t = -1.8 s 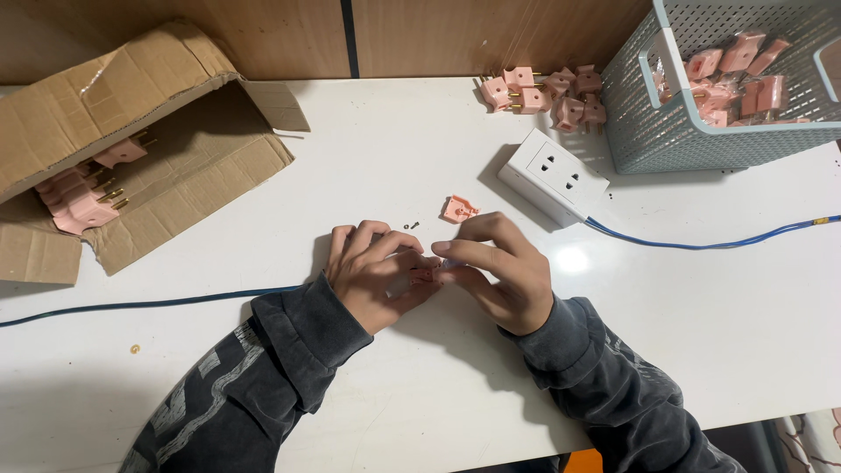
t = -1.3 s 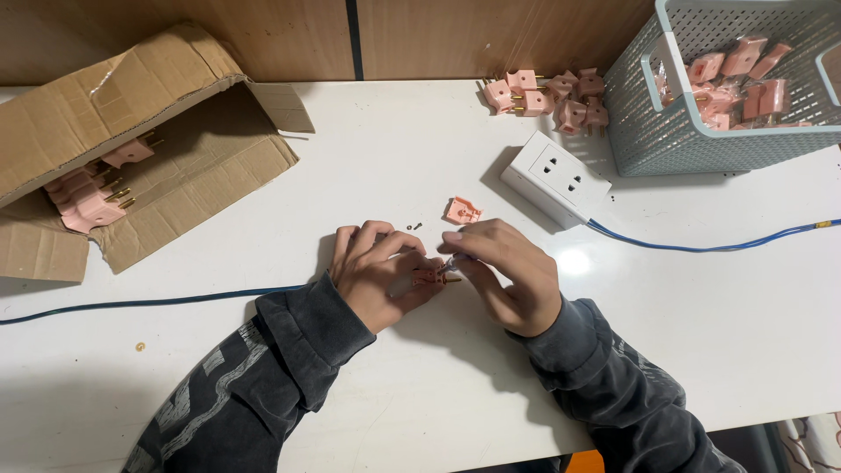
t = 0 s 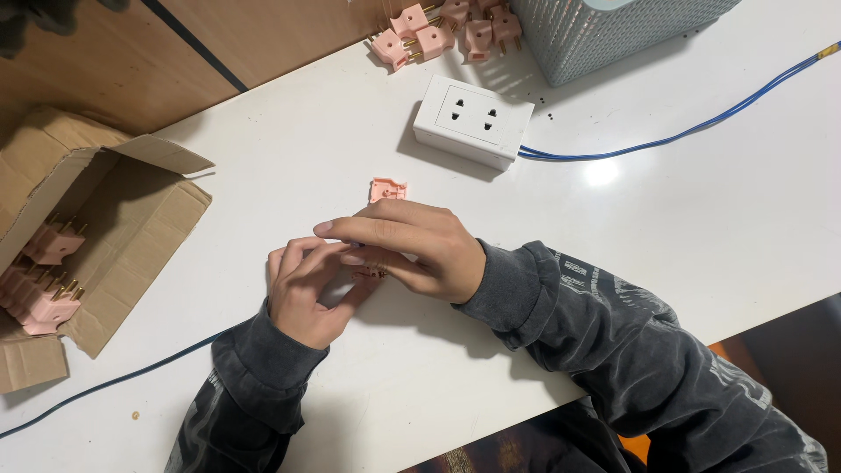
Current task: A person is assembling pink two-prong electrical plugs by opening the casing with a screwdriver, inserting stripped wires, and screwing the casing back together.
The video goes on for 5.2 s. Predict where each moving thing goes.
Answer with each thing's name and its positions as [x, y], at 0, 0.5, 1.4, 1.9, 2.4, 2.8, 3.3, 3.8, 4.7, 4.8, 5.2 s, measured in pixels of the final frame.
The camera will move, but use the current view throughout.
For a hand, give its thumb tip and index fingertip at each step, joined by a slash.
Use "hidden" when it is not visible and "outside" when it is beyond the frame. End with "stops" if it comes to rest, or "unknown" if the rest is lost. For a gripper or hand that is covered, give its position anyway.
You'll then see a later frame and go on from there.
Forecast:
clear-handled tester screwdriver: hidden hidden [362, 246] [385, 230] [381, 233] [374, 241] [371, 238] [376, 236] [385, 239] stops
dark blue power cable: [118, 380] [113, 375] [123, 375] [141, 367] [130, 371] [124, 371] [100, 373] [112, 366] [121, 364] stops
right hand: [343, 253]/[321, 231] [348, 261]/[317, 245] [355, 254]/[331, 233] [372, 240]/[355, 220] [375, 243]/[359, 224] [361, 248]/[346, 231] [369, 248]/[360, 232] [387, 239]/[383, 217] [400, 239]/[399, 217] stops

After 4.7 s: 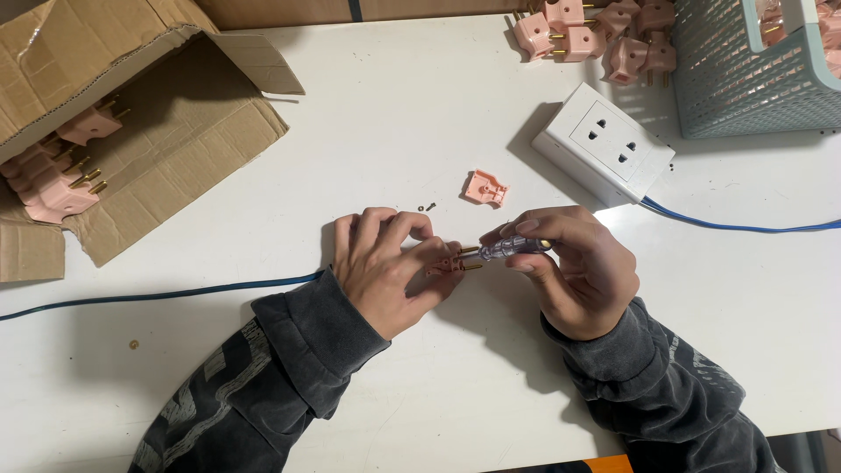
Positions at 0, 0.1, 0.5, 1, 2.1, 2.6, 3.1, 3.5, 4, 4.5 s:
clear-handled tester screwdriver: [505, 248] [504, 249] [507, 248] [491, 249] [482, 255] [481, 255] [479, 255] [478, 255] [510, 222] [491, 227]
left hand: [462, 275]/[441, 263] [462, 276]/[440, 264] [459, 274]/[437, 268] [458, 274]/[432, 272] [463, 272]/[436, 265] [448, 264]/[443, 255] [463, 278]/[433, 266] [457, 278]/[450, 243] [444, 281]/[442, 238] [441, 272]/[435, 248]
right hand: [523, 254]/[530, 230] [521, 256]/[532, 232] [527, 255]/[536, 231] [501, 251]/[510, 228] [487, 253]/[490, 225] [488, 274]/[451, 258] [459, 277]/[448, 261] [487, 263]/[485, 232] [479, 257]/[465, 242] [456, 272]/[452, 243]

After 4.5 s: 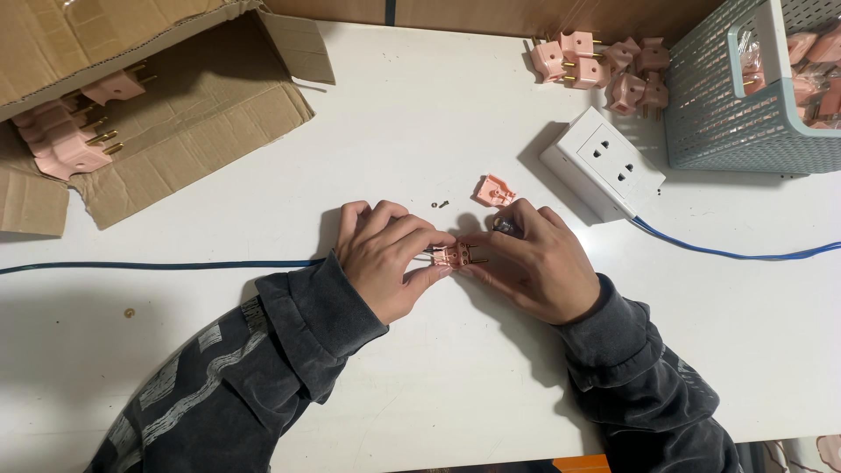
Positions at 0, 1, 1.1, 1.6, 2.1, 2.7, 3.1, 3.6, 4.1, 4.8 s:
pink two-prong plug body: [449, 255] [451, 255] [452, 255] [457, 265] [465, 263] [457, 259] stops
pink plug cover: [494, 192] [494, 192] [495, 193] [453, 232] [445, 245] [452, 246] stops
clear-handled tester screwdriver: [505, 226] [584, 213] [571, 227] [587, 224] [606, 221] [592, 186] stops
dark blue power cable: [158, 265] [144, 271] [145, 271] [124, 294] [131, 284] [134, 277] [136, 275] [134, 271] [131, 270] [113, 281]
left hand: [451, 266]/[448, 242] [448, 267]/[446, 237] [448, 270]/[448, 227] [469, 274]/[463, 216] [458, 263]/[462, 229] [458, 265]/[456, 218] [442, 274]/[451, 208] [445, 268]/[451, 232] [443, 254]/[447, 241] [453, 250]/[444, 255]
right hand: [465, 267]/[464, 239] [550, 198]/[567, 149] [522, 207]/[538, 159] [457, 268]/[460, 234] [524, 209]/[526, 184] [468, 280]/[466, 232] [473, 268]/[465, 237] [469, 269]/[467, 258] [467, 276]/[463, 247] [470, 262]/[462, 243]

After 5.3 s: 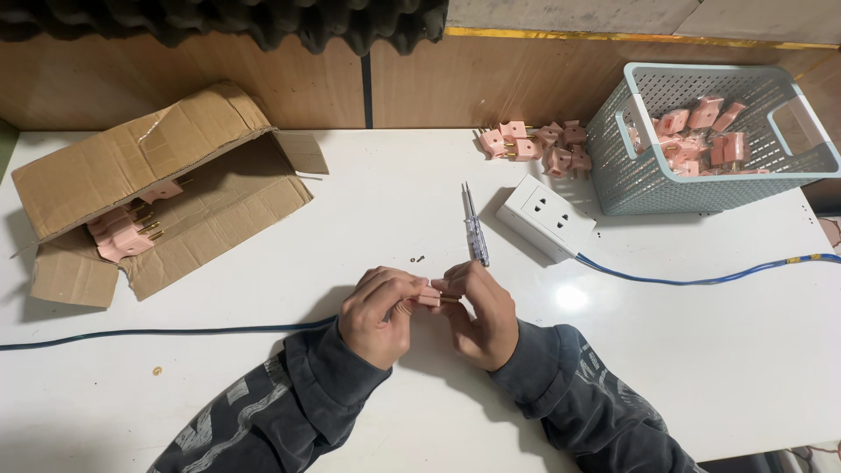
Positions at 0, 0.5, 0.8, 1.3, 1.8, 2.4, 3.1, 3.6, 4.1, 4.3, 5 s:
pink two-prong plug body: [428, 300] [428, 308] [428, 310] [389, 273] [402, 295] [414, 306] [398, 271] [386, 243] [404, 257] [408, 261] [365, 232]
pink plug cover: [428, 293] [428, 301] [428, 304] [389, 277] [402, 299] [413, 311] [398, 274] [386, 245] [405, 259] [409, 264] [365, 235]
clear-handled tester screwdriver: [473, 231] [473, 231] [473, 231] [473, 231] [473, 231] [473, 231] [473, 231] [473, 231] [473, 231] [473, 231] [450, 261]
tiny metal nut: [413, 260] [413, 260] [413, 260] hidden hidden [412, 296] hidden hidden hidden hidden hidden
dark blue power cable: [171, 331] [175, 334] [176, 334] [164, 331] [141, 341] [140, 336] [130, 343] [136, 339] [141, 339] [142, 340] [119, 355]
left hand: [424, 290]/[423, 297] [424, 301]/[430, 299] [425, 300]/[432, 306] [375, 259]/[385, 272] [394, 290]/[394, 296] [409, 310]/[408, 312] [391, 267]/[401, 272] [377, 259]/[375, 230] [398, 273]/[397, 243] [399, 277]/[402, 244] [359, 250]/[329, 208]
right hand: [437, 299]/[443, 294] [438, 305]/[437, 301] [437, 306]/[434, 302] [434, 258]/[428, 255] [415, 263]/[422, 261] [416, 296]/[415, 287] [435, 259]/[428, 250] [424, 261]/[425, 256] [415, 270]/[415, 265] [417, 266]/[426, 257] [452, 266]/[453, 247]

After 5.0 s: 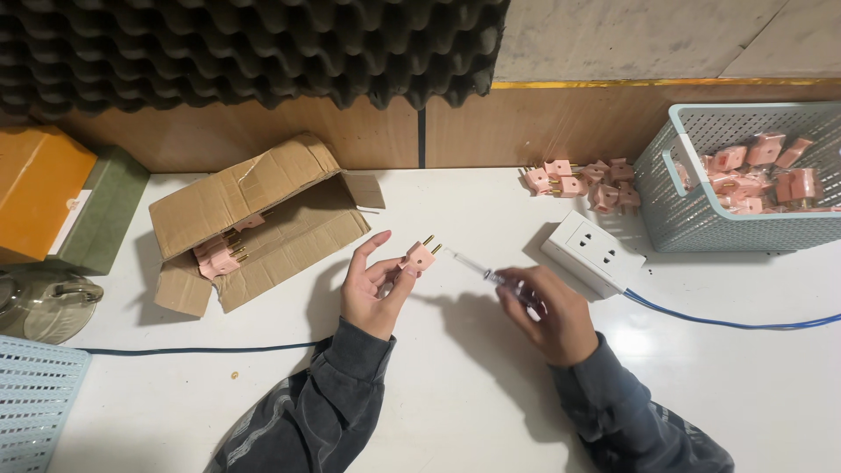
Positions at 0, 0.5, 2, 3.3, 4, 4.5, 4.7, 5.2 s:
pink two-prong plug body: [418, 258] [425, 261] [426, 260] [430, 260] [456, 295] [457, 324] stops
pink plug cover: [418, 260] [425, 263] [427, 262] [432, 263] [456, 299] [457, 328] stops
clear-handled tester screwdriver: [497, 279] [486, 294] [482, 287] [480, 293] [482, 310] hidden hidden hidden
dark blue power cable: [217, 351] [221, 348] [233, 347] [244, 340] [232, 341] [217, 352] stops
left hand: [412, 273]/[388, 235] [417, 277]/[388, 243] [421, 277]/[408, 247] [428, 277]/[422, 259] [446, 308]/[443, 302] [435, 343]/[451, 339] [432, 350]/[451, 345] [436, 344]/[449, 343]
right hand: [498, 292]/[500, 273] [489, 306]/[483, 293] [484, 309]/[482, 287] [470, 312]/[480, 297] [467, 327]/[473, 305] [477, 336]/[487, 326] [492, 326]/[474, 328] [494, 327]/[486, 342]

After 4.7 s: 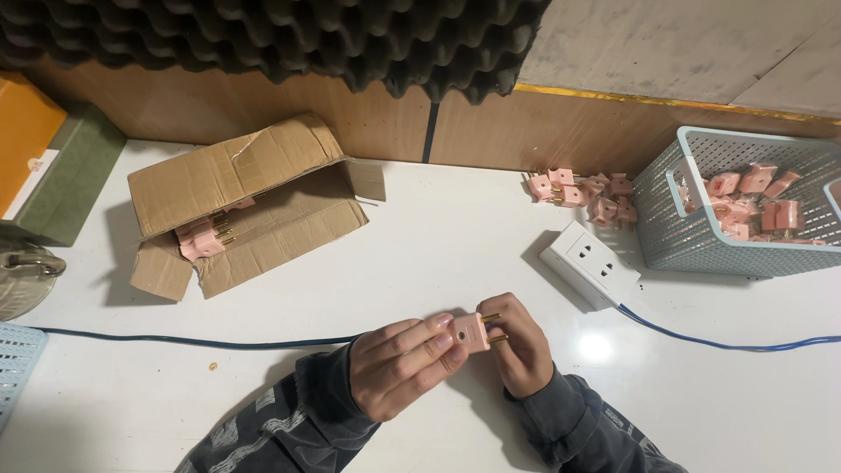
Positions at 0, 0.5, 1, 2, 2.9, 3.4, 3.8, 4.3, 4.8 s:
pink two-prong plug body: [469, 334] [469, 333] [460, 321] [459, 314] [465, 323] [436, 294] [422, 262] [416, 257] [467, 319]
pink plug cover: [469, 336] [469, 336] [460, 325] [459, 317] [465, 327] [436, 297] [421, 264] [416, 260] [466, 323]
clear-handled tester screwdriver: hidden hidden [490, 332] [482, 324] [490, 328] [496, 305] [490, 263] [506, 268] [506, 268]
white socket box with blue lead: [590, 267] [590, 267] [590, 267] [590, 267] [590, 267] [590, 267] [590, 267] [577, 265] [482, 334]
tiny metal nut: [461, 335] [461, 335] [451, 323] [451, 315] [457, 325] hidden hidden hidden hidden
dark blue power cable: [204, 343] [205, 343] [205, 344] [218, 343] [215, 345] [209, 346] [213, 348] [201, 353] [227, 343]
left hand: [443, 353]/[463, 350] [446, 347]/[461, 347] [438, 337]/[450, 337] [445, 316]/[448, 321] [437, 343]/[457, 334] [424, 317]/[419, 311] [415, 278]/[404, 251] [405, 270]/[407, 243] [460, 319]/[470, 319]
right hand: [498, 331]/[476, 330] [500, 331]/[487, 345] [475, 337]/[485, 325] [490, 330]/[475, 327] [477, 342]/[479, 321] [503, 312]/[491, 306] [518, 278]/[506, 246] [565, 294]/[603, 244] [475, 368]/[486, 301]

